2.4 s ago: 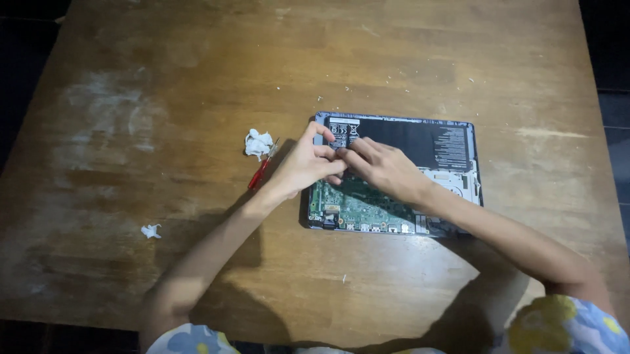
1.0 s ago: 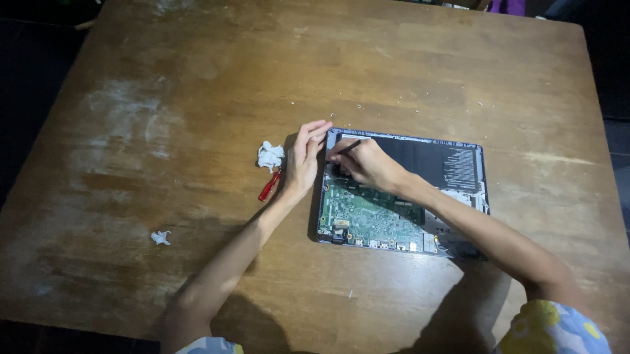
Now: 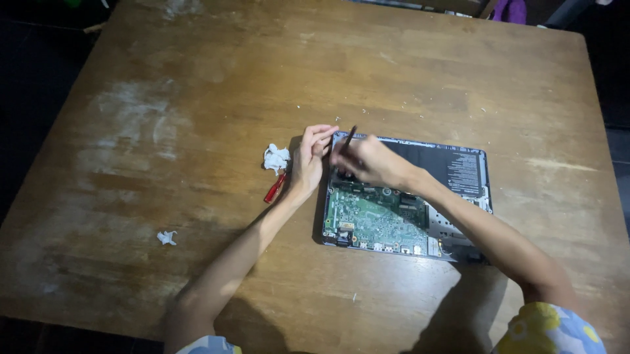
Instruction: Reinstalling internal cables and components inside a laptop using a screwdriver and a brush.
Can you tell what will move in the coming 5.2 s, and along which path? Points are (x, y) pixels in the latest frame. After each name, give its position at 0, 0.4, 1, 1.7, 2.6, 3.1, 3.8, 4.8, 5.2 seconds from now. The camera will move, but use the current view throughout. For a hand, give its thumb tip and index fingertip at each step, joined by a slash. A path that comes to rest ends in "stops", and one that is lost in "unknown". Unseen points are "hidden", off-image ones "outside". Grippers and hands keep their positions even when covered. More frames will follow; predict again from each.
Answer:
thin black brush: (346, 145) (347, 148) (358, 134) (351, 125) (352, 121) (356, 114) (336, 138) (386, 114) (390, 119)
left hand: (319, 140)/(329, 127) (318, 140)/(328, 128) (318, 143)/(328, 130) (321, 147)/(327, 130) (321, 148)/(326, 131) (322, 147)/(327, 132) (321, 148)/(327, 132) (332, 149)/(331, 134) (333, 151)/(332, 135)
right hand: (335, 162)/(341, 168) (336, 158)/(338, 158) (339, 144)/(339, 149) (339, 129)/(337, 131) (345, 127)/(345, 130) (350, 127)/(354, 132) (333, 154)/(343, 160) (377, 127)/(379, 124) (379, 131)/(384, 128)

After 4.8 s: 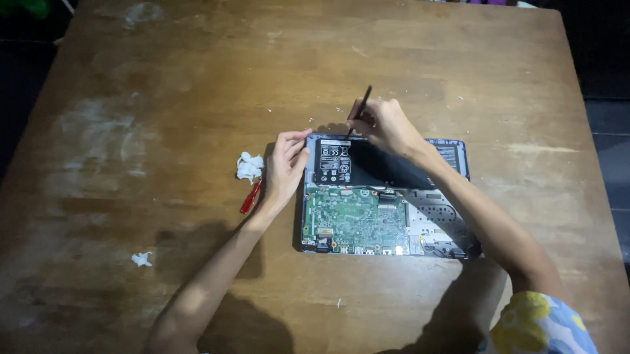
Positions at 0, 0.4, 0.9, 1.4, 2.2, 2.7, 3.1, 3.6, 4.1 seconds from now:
thin black brush: (359, 111) (364, 116) (367, 113) (387, 116) (400, 120) (427, 123) (434, 116) (426, 115) (438, 118)
right hand: (351, 126)/(353, 123) (353, 129)/(358, 126) (356, 129)/(362, 127) (376, 128)/(379, 128) (392, 131)/(400, 135) (416, 135)/(426, 140) (421, 129)/(423, 130) (413, 124)/(417, 126) (424, 130)/(434, 134)

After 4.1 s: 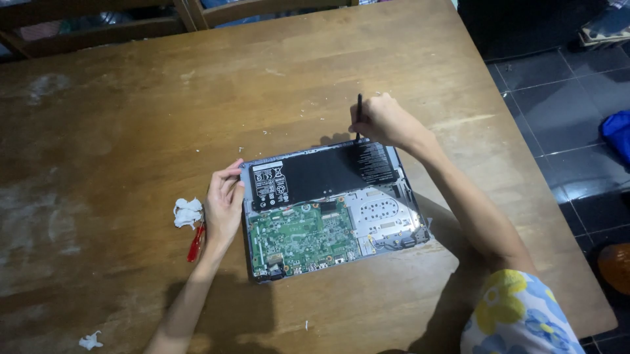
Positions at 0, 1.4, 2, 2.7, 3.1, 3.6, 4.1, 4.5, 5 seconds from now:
thin black brush: (358, 117) (388, 107) (389, 114) (399, 134) (404, 116) (402, 117) (376, 126) (362, 120) (345, 150)
left hand: (242, 185)/(239, 174) (242, 187)/(240, 174) (242, 186)/(241, 175) (242, 190)/(245, 175) (242, 188)/(242, 174) (287, 247)/(290, 237) (321, 285)/(337, 264) stops
right hand: (350, 132)/(359, 133) (375, 120)/(382, 125) (378, 131)/(388, 136) (387, 149)/(395, 156) (391, 130)/(393, 131) (395, 126)/(392, 131) (374, 129)/(371, 135) (376, 125)/(377, 137) (334, 162)/(331, 162)

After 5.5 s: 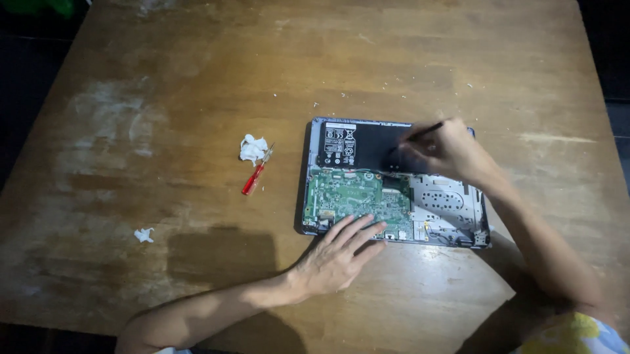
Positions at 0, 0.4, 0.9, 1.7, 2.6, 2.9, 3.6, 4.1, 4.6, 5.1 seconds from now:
thin black brush: (418, 135) (334, 144) (321, 147) (320, 134) (322, 113) (327, 105) (341, 94) (329, 97) (336, 91) (339, 90)
left hand: (356, 254)/(384, 241) (382, 262)/(410, 251) (387, 260)/(407, 251) (385, 261)/(407, 253) (383, 259)/(402, 253) (384, 260)/(401, 254) stops
right hand: (404, 150)/(398, 146) (321, 156)/(320, 156) (312, 159)/(315, 161) (310, 148)/(314, 154) (314, 133)/(319, 137) (320, 123)/(319, 125) (337, 104)/(337, 110) (322, 109)/(317, 109) (327, 93)/(330, 95) (330, 97)/(339, 104)

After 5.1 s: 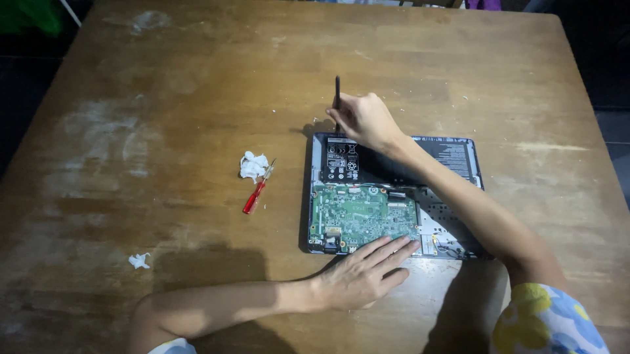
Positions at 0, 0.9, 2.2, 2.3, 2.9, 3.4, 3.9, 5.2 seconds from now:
thin black brush: (338, 104) (352, 103) (365, 104) (366, 105) (393, 110) (402, 108) (404, 112) (402, 125)
left hand: (395, 276)/(406, 269) (393, 273)/(400, 270) (387, 274)/(396, 273) (384, 275)/(395, 272) (389, 275)/(397, 272) (393, 276)/(398, 272) (391, 275)/(399, 270) (377, 139)/(376, 134)
right hand: (329, 112)/(338, 119) (343, 110)/(348, 115) (361, 112)/(368, 120) (360, 115)/(366, 123) (381, 119)/(383, 126) (391, 115)/(395, 123) (395, 115)/(394, 122) (390, 134)/(390, 131)

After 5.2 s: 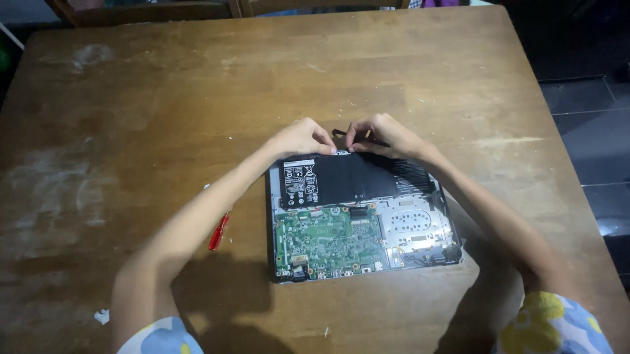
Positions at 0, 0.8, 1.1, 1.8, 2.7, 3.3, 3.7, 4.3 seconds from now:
thin black brush: (358, 139) (364, 118) (368, 127) (376, 152) (399, 147) (405, 157) (408, 158) (414, 162)
left hand: (338, 152)/(337, 146) (335, 153)/(336, 149) (337, 153)/(337, 148) (332, 153)/(335, 151) (339, 143)/(342, 144) (339, 149)/(343, 149) (344, 147)/(348, 153) (353, 147)/(354, 155)
right hand: (348, 149)/(347, 146) (353, 131)/(356, 138) (357, 134)/(359, 141) (366, 167)/(365, 163) (379, 161)/(379, 158) (385, 167)/(382, 166) (389, 166)/(385, 167) (393, 169)/(389, 169)

